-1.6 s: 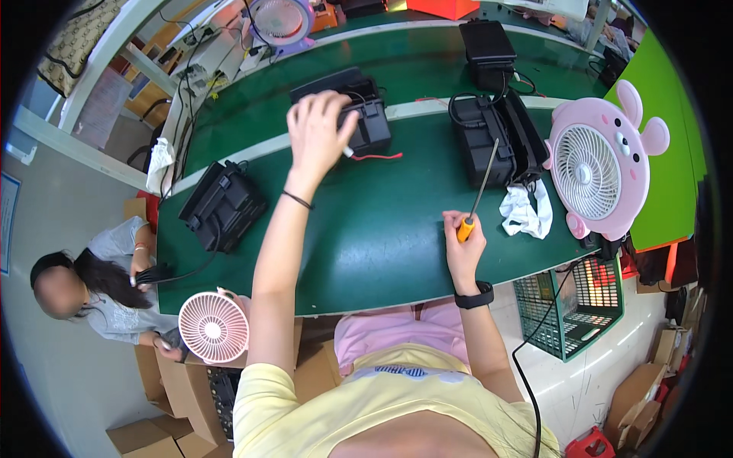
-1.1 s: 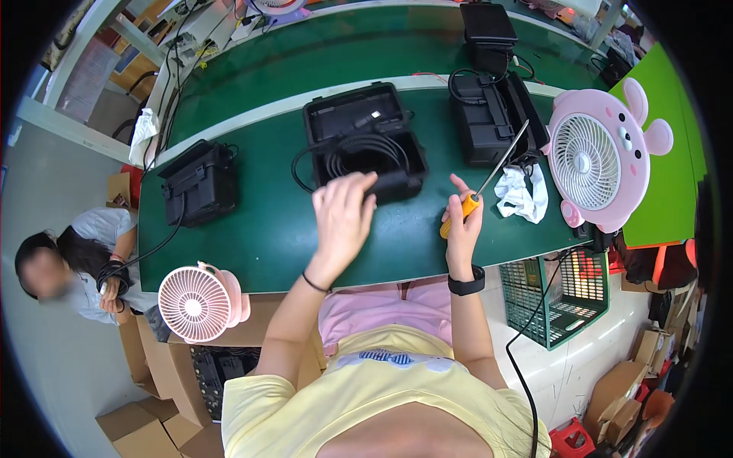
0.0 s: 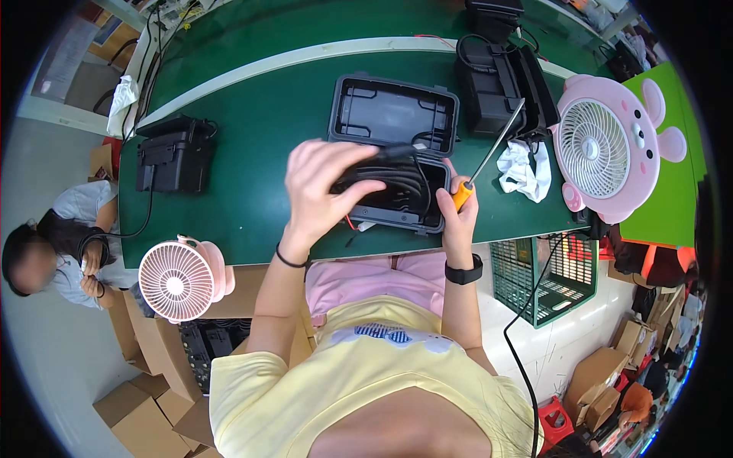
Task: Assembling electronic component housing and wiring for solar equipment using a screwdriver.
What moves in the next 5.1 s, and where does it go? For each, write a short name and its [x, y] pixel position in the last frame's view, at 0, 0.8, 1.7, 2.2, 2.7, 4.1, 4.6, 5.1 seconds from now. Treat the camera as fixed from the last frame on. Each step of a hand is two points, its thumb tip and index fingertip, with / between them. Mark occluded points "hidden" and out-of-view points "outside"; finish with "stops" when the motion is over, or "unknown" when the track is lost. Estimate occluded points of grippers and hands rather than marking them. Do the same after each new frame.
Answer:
orange-handled screwdriver: [467, 187] [464, 154] [450, 131] [455, 160] [460, 145] [475, 139] [471, 149] [469, 169]
black hinged housing: [392, 158] [382, 146] [367, 138] [371, 147] [364, 153] [369, 144] stops
coiled black cable: [384, 181] [241, 142] stops
red wire with white connector: [357, 227] [362, 206] [331, 176] [355, 177] [373, 178] hidden hidden hidden
left hand: [379, 184]/[366, 149] [346, 222]/[367, 211] [316, 170]/[310, 169] [414, 215]/[398, 151] [382, 217]/[410, 175] [352, 183]/[328, 154] [347, 177]/[321, 157] [349, 172]/[322, 152]
right hand: [436, 191]/[452, 188] [436, 162]/[447, 159] [420, 147]/[434, 137] [424, 177]/[441, 165] [433, 148]/[442, 146] [437, 132]/[458, 141] [438, 138]/[453, 148] [434, 155]/[451, 164]

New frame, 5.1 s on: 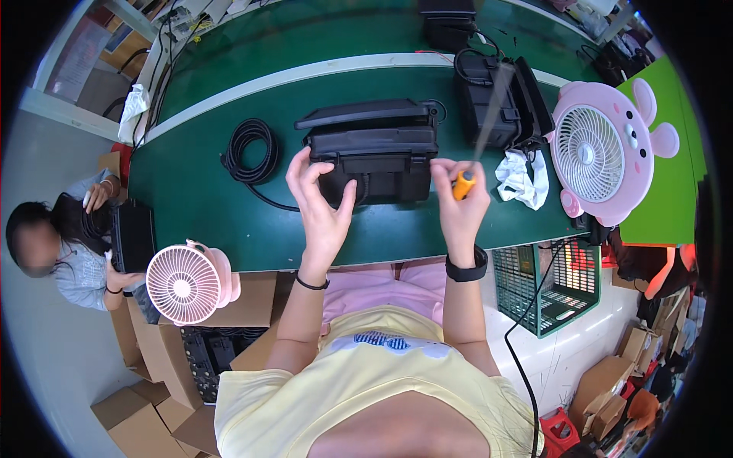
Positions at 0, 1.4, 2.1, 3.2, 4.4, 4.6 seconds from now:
orange-handled screwdriver: [466, 179] [446, 120] [419, 194] [406, 198] [448, 191] [465, 176]
black hinged housing: [371, 155] [369, 125] [347, 119] [342, 117] [358, 123] [365, 149]
left hand: [353, 183]/[327, 163] [333, 122]/[315, 92] [319, 137]/[296, 127] [315, 137]/[291, 128] [362, 124]/[360, 72] [362, 164]/[362, 114]
right hand: [433, 166]/[450, 174] [413, 116]/[433, 127] [422, 201]/[418, 184] [409, 219]/[398, 193] [436, 192]/[451, 169] [442, 174]/[455, 159]

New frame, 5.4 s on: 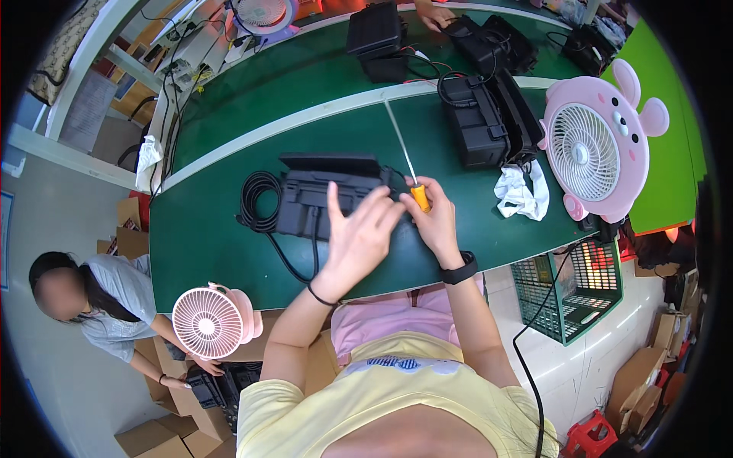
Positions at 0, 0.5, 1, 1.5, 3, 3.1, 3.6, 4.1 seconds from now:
orange-handled screwdriver: [418, 191] [459, 204] [450, 205] [451, 204] [447, 217] stops
black hinged housing: [329, 197] [213, 186] stops
black hinged housing: [377, 41] [377, 41] [386, 28] [384, 64] [351, 188] [352, 193] stops
coiled black cable: hidden hidden hidden hidden [378, 203] [375, 203] [276, 212] [276, 212]
red wire with white connector: [419, 55] [419, 55] [419, 55] [385, 101] [375, 268] [375, 268] [375, 268] [375, 279]
left hand: [382, 217]/[398, 206] [313, 130]/[318, 119] [410, 93]/[406, 75] [344, 131]/[335, 141] [373, 208]/[363, 171] [369, 210]/[366, 180] [273, 234]/[253, 209] [363, 269]/[367, 263]
right hand: [405, 195]/[415, 182] [447, 205]/[452, 196] [441, 207]/[445, 197] [441, 204]/[445, 195] [422, 227]/[439, 207] stops

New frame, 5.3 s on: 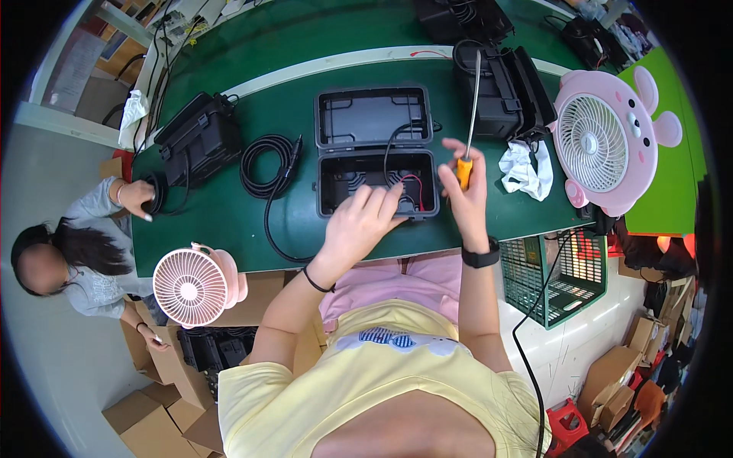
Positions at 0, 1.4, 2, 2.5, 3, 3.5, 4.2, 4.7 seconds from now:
orange-handled screwdriver: [465, 165] [485, 160] [477, 155] [463, 167] [459, 171] [457, 175] [449, 169] [453, 151]
red wire with white connector: [403, 190] [381, 190] [381, 190] hidden hidden hidden hidden hidden
left hand: [398, 221]/[400, 186] [366, 224]/[353, 204] [367, 204]/[345, 171] [357, 188]/[322, 170] [351, 182]/[316, 148] [357, 179]/[329, 161] [355, 179]/[328, 159] [353, 176]/[326, 152]
right hand: [437, 169]/[453, 151] [456, 149]/[469, 150] [451, 148]/[463, 145] [435, 166]/[450, 161] [420, 178]/[447, 164] [421, 172]/[447, 165] [411, 178]/[437, 160] [408, 160]/[443, 141]

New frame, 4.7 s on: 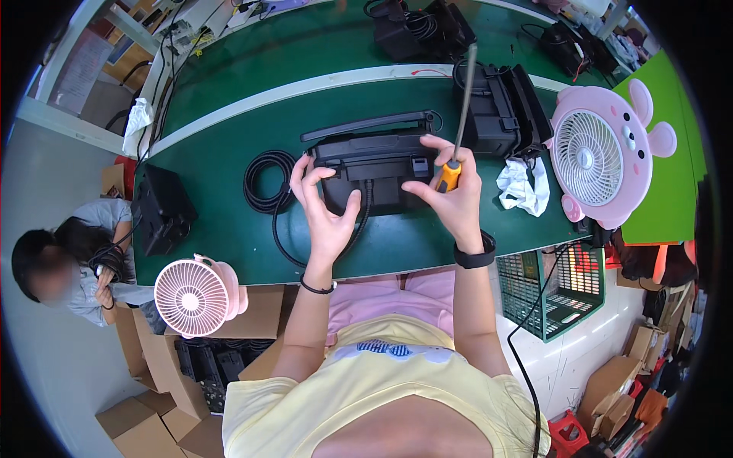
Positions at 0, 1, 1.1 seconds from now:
orange-handled screwdriver: [452, 169] [441, 138] [442, 138]
black hinged housing: [371, 166] [370, 149] [371, 149]
left hand: [355, 193]/[329, 169] [331, 146]/[303, 117] [331, 146]/[303, 116]
right hand: [408, 179]/[443, 160] [414, 139]/[431, 133] [413, 139]/[430, 133]

